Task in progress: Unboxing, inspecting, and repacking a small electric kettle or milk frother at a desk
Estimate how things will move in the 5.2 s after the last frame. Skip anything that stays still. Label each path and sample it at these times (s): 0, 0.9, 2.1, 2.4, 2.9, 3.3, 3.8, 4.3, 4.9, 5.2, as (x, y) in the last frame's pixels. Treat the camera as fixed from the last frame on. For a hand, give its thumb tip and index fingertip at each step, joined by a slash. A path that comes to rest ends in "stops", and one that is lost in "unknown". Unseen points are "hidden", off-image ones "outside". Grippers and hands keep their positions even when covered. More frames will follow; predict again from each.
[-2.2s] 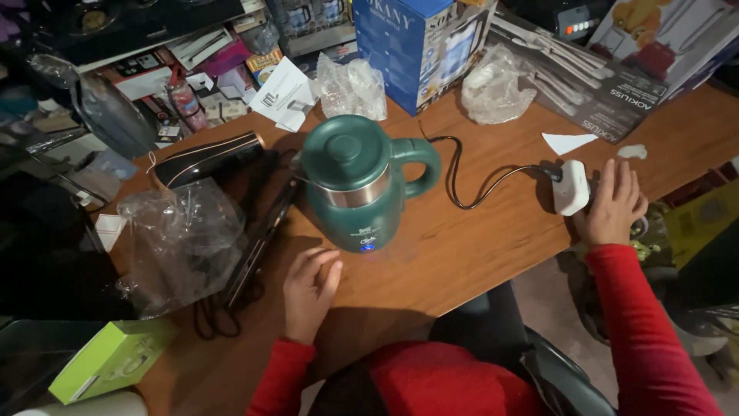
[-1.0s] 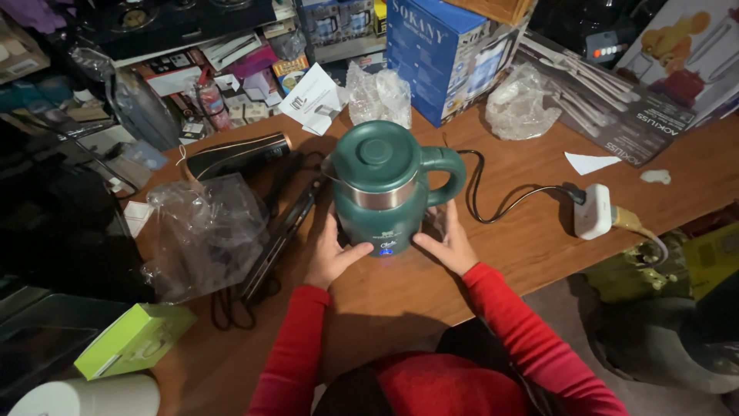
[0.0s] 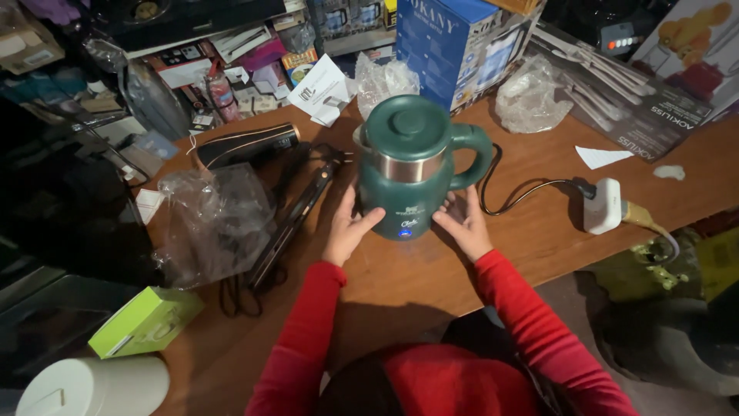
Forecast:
green electric kettle: (406, 171) (404, 145) (410, 159) (409, 168) stops
left hand: (388, 205)/(357, 173) (394, 153)/(359, 156) (399, 188)/(362, 168) (390, 207)/(358, 173) (390, 210)/(366, 170) (381, 216)/(351, 192) (380, 220)/(385, 234) (415, 177)/(385, 136) (420, 180)/(391, 142) (421, 181)/(392, 142)
right hand: (432, 214)/(465, 172) (431, 173)/(453, 154) (428, 198)/(457, 160) (433, 208)/(467, 168) (436, 213)/(464, 173) (467, 223)/(496, 183) (561, 224)/(560, 219) (462, 156)/(471, 124) (469, 155)/(474, 125) (470, 156)/(495, 120)

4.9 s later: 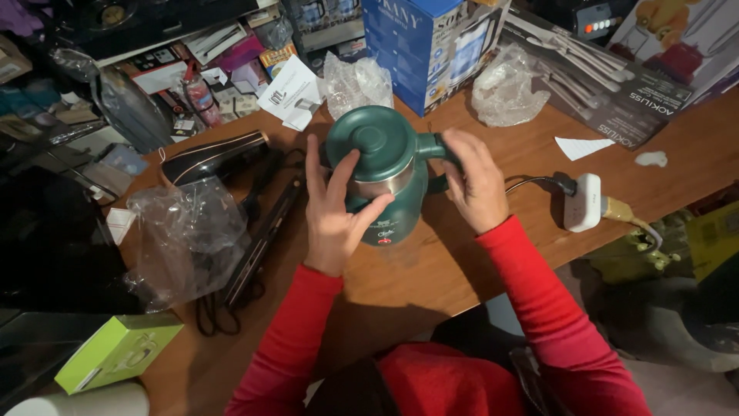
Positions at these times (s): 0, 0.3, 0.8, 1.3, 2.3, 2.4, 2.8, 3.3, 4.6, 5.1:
black power cord with plug: (520, 180) (520, 180) (520, 180) (520, 180) (520, 180) (520, 180) (520, 180) (520, 180) (477, 171) (496, 179)
white power socket adapter: (583, 202) (583, 202) (583, 202) (583, 202) (583, 202) (583, 202) (583, 202) (583, 202) (584, 204) (559, 218)
left hand: (393, 193)/(358, 156) (393, 193)/(359, 157) (391, 194)/(357, 157) (392, 194)/(357, 156) (390, 194)/(355, 156) (390, 194)/(355, 157) (388, 194)/(353, 154) (392, 193)/(357, 154) (570, 191)/(548, 194) (552, 217)/(526, 222)
right hand: (444, 161)/(446, 131) (445, 162)/(467, 124) (443, 163)/(466, 128) (442, 162)/(465, 131) (444, 162)/(469, 119) (444, 162)/(474, 117) (525, 199)/(527, 194) (519, 213)/(514, 212) (565, 225)/(591, 181) (531, 247)/(555, 200)

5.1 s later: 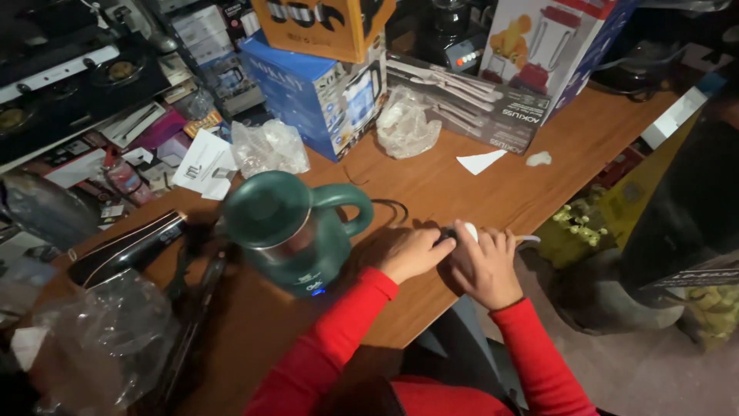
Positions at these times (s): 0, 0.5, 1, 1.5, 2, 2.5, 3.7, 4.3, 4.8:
black power cord with plug: (398, 215) (394, 235) (379, 252) (360, 262) (375, 241) (363, 265) (368, 277) stops
white power socket adapter: (468, 236) (464, 247) (458, 226) (438, 215) (442, 209) (492, 186) (488, 206) stops
left hand: (455, 239)/(438, 247) (453, 259)/(436, 266) (446, 239)/(435, 247) (428, 229)/(419, 238) (430, 220)/(424, 230) (435, 271)/(421, 263) (403, 303)/(402, 282) (397, 303)/(396, 284) (331, 305)/(328, 295)
right hand: (452, 268)/(457, 221) (448, 265)/(447, 238) (449, 232)/(444, 217) (430, 218)/(425, 206) (434, 214)/(428, 200) (476, 193)/(497, 165) (508, 214)/(510, 192) (509, 221)/(516, 193) (446, 280)/(449, 253)

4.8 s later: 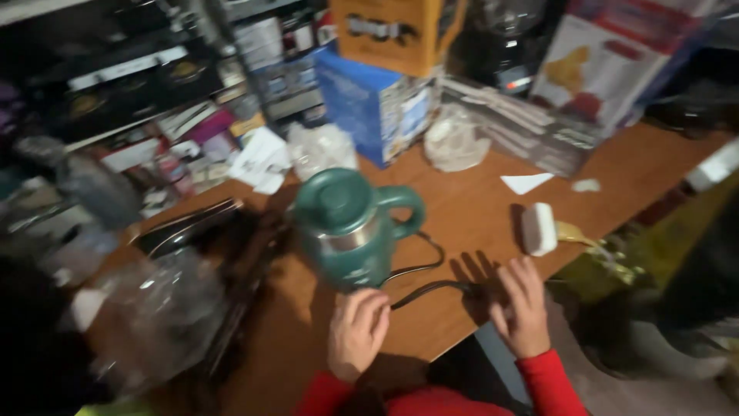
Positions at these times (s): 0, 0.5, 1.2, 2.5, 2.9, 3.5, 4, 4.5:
green electric kettle: (345, 229) (345, 229) (340, 240) (354, 164) (333, 182) (335, 174) stops
round green kettle base: hidden hidden hidden (343, 273) (344, 276) (339, 276) (328, 276) (333, 308)
black power cord with plug: (416, 289) (416, 289) (416, 289) (416, 289) (416, 289) (416, 289) (406, 286) (423, 263)
left hand: (385, 306)/(384, 296) (340, 290)/(278, 258) (355, 299)/(286, 248) (359, 313)/(327, 275) (368, 312)/(324, 273) (360, 315)/(335, 266) (396, 249)/(392, 227) (422, 281)/(403, 258)
right hand: (497, 296)/(503, 269) (430, 277)/(449, 234) (408, 229)/(407, 222) (397, 168)/(408, 165) (374, 180)/(385, 185) (387, 252)/(403, 205) (434, 302)/(430, 287) (433, 281)/(439, 276)

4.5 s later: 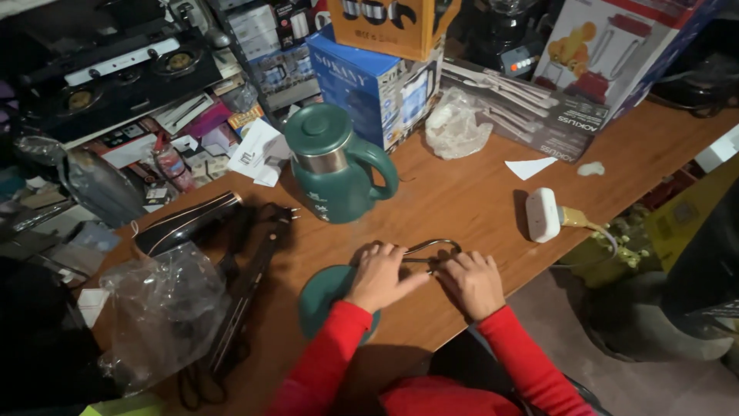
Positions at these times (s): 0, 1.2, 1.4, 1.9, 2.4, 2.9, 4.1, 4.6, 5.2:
black power cord with plug: (425, 254) (431, 255) (433, 255) (427, 255) (434, 240) (433, 245) (429, 241) (431, 239) (437, 238)
thin black twist tie: (391, 182) (391, 182) (400, 197) (424, 238) (450, 283) (406, 260) (404, 260) hidden hidden
left hand: (423, 274)/(404, 251) (421, 267)/(410, 267) (421, 269)/(410, 267) (419, 266)/(409, 265) (414, 256)/(406, 249) (416, 260)/(408, 250) (413, 256)/(408, 244) (412, 257)/(412, 246) (408, 263)/(419, 241)
right hand: (434, 273)/(441, 268) (431, 232)/(435, 220) (425, 196)/(423, 183) (414, 193)/(416, 188) (465, 270)/(464, 270) (411, 249)/(410, 253) (417, 269)/(411, 259) (415, 271)/(412, 265) (413, 257)/(412, 260)

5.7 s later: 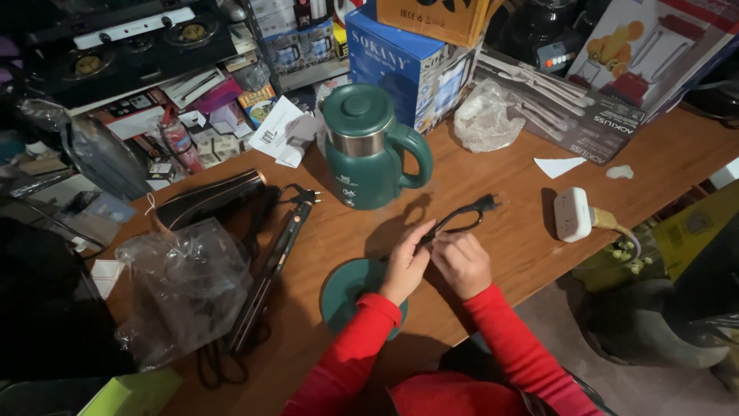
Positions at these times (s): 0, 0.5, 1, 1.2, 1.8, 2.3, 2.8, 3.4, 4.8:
black power cord with plug: (450, 223) (440, 226) (428, 221) (430, 224) (442, 234) (433, 219) stops
left hand: (426, 244)/(433, 218) (426, 239)/(426, 232) (423, 239)/(429, 233) (426, 243)/(429, 233) (430, 243)/(430, 229) (423, 237)/(421, 227) stops
right hand: (430, 246)/(433, 247) (418, 259)/(424, 264) (423, 244)/(426, 244) (430, 243)/(431, 244) (437, 241)/(436, 246) (437, 247)/(438, 235) (429, 237)/(431, 235) (434, 245)/(433, 232) (429, 237)/(434, 237)

